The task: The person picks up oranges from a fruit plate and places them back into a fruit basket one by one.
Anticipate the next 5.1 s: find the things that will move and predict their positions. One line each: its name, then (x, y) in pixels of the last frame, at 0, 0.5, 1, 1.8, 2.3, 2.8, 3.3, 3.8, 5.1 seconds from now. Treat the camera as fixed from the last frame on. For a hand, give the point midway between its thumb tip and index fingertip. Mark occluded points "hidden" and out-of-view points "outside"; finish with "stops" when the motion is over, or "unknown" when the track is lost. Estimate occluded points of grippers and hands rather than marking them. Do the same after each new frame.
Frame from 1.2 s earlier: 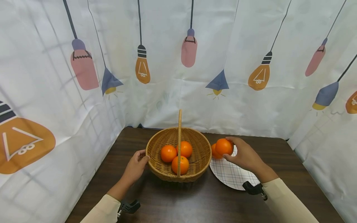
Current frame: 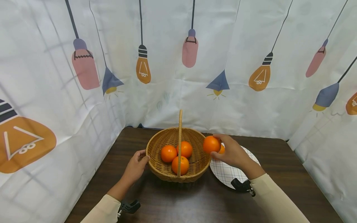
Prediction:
orange: (211, 145) (206, 147) (194, 163) stops
right hand: (207, 146) (202, 147) (205, 147) (216, 151) (216, 152) (215, 151) (214, 151) (214, 152) (219, 150)

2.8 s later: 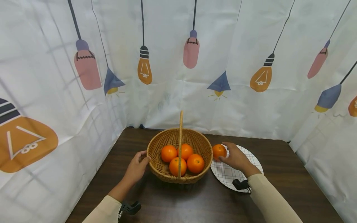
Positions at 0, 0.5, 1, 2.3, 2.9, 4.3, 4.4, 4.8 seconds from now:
orange: (219, 152) (219, 152) (219, 152) (224, 150) (220, 144) (203, 143) (203, 143) (199, 147)
right hand: (216, 151) (215, 152) (215, 153) (220, 151) (217, 145) (199, 144) stops

